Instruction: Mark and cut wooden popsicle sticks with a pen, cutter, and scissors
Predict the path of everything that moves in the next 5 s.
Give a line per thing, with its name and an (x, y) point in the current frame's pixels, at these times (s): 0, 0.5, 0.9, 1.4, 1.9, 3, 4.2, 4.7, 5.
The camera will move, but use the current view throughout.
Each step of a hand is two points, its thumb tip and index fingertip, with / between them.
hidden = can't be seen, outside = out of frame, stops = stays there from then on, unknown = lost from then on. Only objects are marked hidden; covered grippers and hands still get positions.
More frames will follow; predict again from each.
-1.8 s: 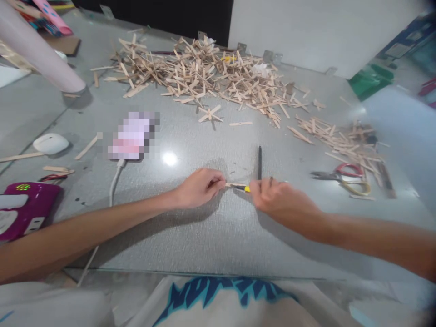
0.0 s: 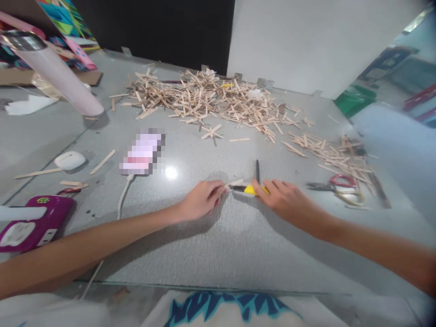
yellow and black utility knife: (251, 190) (253, 192) (253, 193) (252, 193) (248, 197) (251, 195) (260, 200) (250, 199) (250, 196)
wooden popsicle stick: (235, 183) (233, 192) (232, 192) (233, 191) (233, 191) (233, 191) (226, 185) (219, 181) (220, 181)
left hand: (227, 188)/(224, 199) (223, 193)/(217, 204) (223, 190)/(217, 204) (220, 191)/(216, 203) (223, 191)/(217, 203) (226, 194)/(218, 203) (233, 193)/(231, 191) (229, 193)/(227, 169) (229, 195)/(230, 170)
right hand: (269, 191)/(253, 183) (258, 195)/(261, 196) (258, 195)/(261, 195) (260, 196)/(260, 198) (265, 193)/(257, 194) (260, 198)/(256, 198) (258, 207)/(257, 201) (245, 204)/(244, 200) (245, 202)/(245, 203)

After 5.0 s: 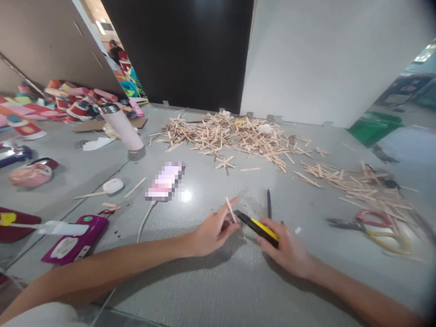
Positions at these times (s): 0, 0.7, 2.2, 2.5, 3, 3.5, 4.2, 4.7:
wooden popsicle stick: (231, 210) (232, 206) (243, 224) (242, 223) (242, 221) (243, 227) stops
left hand: (239, 226)/(241, 199) (237, 225)/(226, 188) (231, 228)/(224, 236) (232, 225)/(224, 235) (235, 231)/(223, 238) (230, 229)/(224, 235) (232, 229)/(224, 235) (235, 228)/(224, 235)
right hand: (256, 235)/(256, 236) (256, 234)/(261, 238) (274, 244)/(265, 227) (270, 237)/(264, 226) (274, 236)/(261, 227) (272, 234)/(270, 231) (270, 234)/(271, 231) (275, 227)/(271, 229)

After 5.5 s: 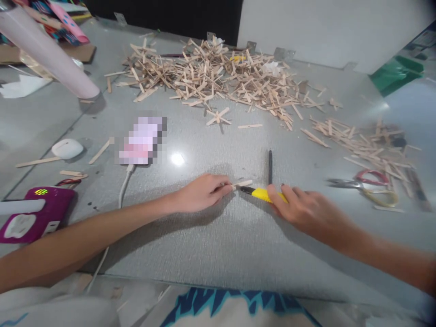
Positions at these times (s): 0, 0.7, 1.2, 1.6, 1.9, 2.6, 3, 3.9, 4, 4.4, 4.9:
yellow and black utility knife: (264, 194) (266, 195) (262, 190) (256, 198) (253, 200) (262, 196) (254, 201) (259, 204) (259, 203) (258, 208) (261, 203)
wooden popsicle stick: (241, 183) (231, 170) (226, 172) (224, 173) (225, 172) (226, 175) (224, 173) (226, 178) stops
left hand: (234, 188)/(226, 197) (239, 189)/(232, 157) (235, 189)/(232, 161) (234, 188)/(232, 161) (235, 190)/(233, 161) (235, 195)/(234, 164) (237, 196)/(235, 162) (233, 199)/(235, 165) (233, 198)/(235, 165) (233, 199)/(235, 164) (236, 196)/(235, 161)
right hand: (282, 199)/(266, 191) (261, 206)/(258, 208) (256, 205)/(257, 211) (249, 203)/(255, 209) (249, 206)/(258, 210) (248, 218)/(256, 224) (247, 215)/(253, 221) (245, 222)/(254, 229) (245, 222)/(255, 229) (246, 218)/(257, 224) (249, 216)/(258, 223)

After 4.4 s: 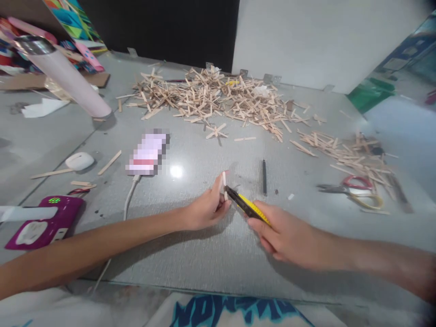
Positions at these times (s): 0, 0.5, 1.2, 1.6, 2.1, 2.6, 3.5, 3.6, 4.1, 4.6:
yellow and black utility knife: (253, 210) (256, 206) (265, 214) (268, 213) (271, 217) (275, 219) (281, 213) (306, 198) (295, 172) (323, 177)
wooden popsicle stick: (225, 185) (226, 183) (230, 194) (233, 204) (236, 212) (236, 213) (224, 207) (232, 209) (239, 212) (222, 209)
left hand: (231, 204)/(232, 172) (234, 201)/(232, 169) (241, 205)/(240, 185) (244, 211)/(232, 197) (246, 220)/(236, 205) (247, 222)/(237, 206) (242, 215)/(230, 200) (242, 214)/(232, 198) (242, 213)/(229, 212) (299, 163)/(303, 174)
right hand: (243, 219)/(253, 225) (245, 218)/(254, 225) (252, 213)/(269, 234) (252, 221)/(264, 230) (259, 222)/(275, 234) (263, 225)/(279, 238) (274, 219)/(289, 230) (293, 203)/(303, 218) (292, 171)/(293, 173) (248, 199)/(225, 203)

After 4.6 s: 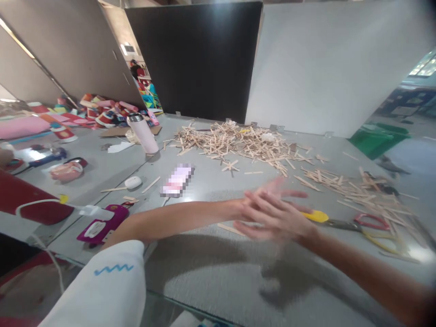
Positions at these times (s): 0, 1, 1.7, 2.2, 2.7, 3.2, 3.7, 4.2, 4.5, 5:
wooden popsicle stick: (230, 229) (239, 220) (246, 217) (248, 216) (246, 214) (240, 223) (240, 230) stops
black pen: (269, 206) (269, 206) (269, 204) (271, 221) (268, 233) (270, 239) stops
left hand: (292, 191)/(298, 202) (228, 218)/(229, 224) (232, 217)/(234, 221) (234, 213)/(235, 217) (238, 216)/(240, 219) (245, 221)/(243, 226) (246, 228)/(239, 232) stops

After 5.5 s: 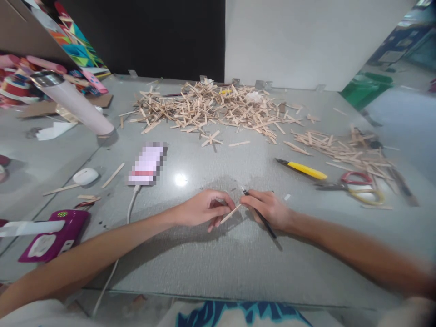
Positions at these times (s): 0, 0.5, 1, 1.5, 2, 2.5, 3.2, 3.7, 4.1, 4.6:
wooden popsicle stick: (230, 214) (230, 215) (229, 214) (230, 211) (231, 194) (233, 195) (224, 172) (225, 163) (225, 162) (236, 191)
black pen: (262, 217) (260, 219) (261, 222) (261, 221) (262, 211) (260, 211) (260, 201) (248, 198) (250, 197) (257, 203)
left hand: (237, 208)/(232, 214) (236, 215)/(230, 219) (231, 216)/(228, 222) (231, 208)/(225, 212) (214, 180)/(214, 187) (214, 191)/(230, 188) (216, 182)/(216, 184) (218, 174)/(218, 173) (214, 175)/(219, 173) (221, 197)/(226, 198)
right hand: (248, 202)/(241, 206) (247, 205)/(240, 207) (246, 208)/(239, 207) (246, 205)/(240, 205) (246, 193)/(239, 193) (246, 193)/(240, 196) (249, 190)/(241, 179) (253, 191)/(242, 180) (248, 190)/(244, 185) (247, 191)/(248, 193)

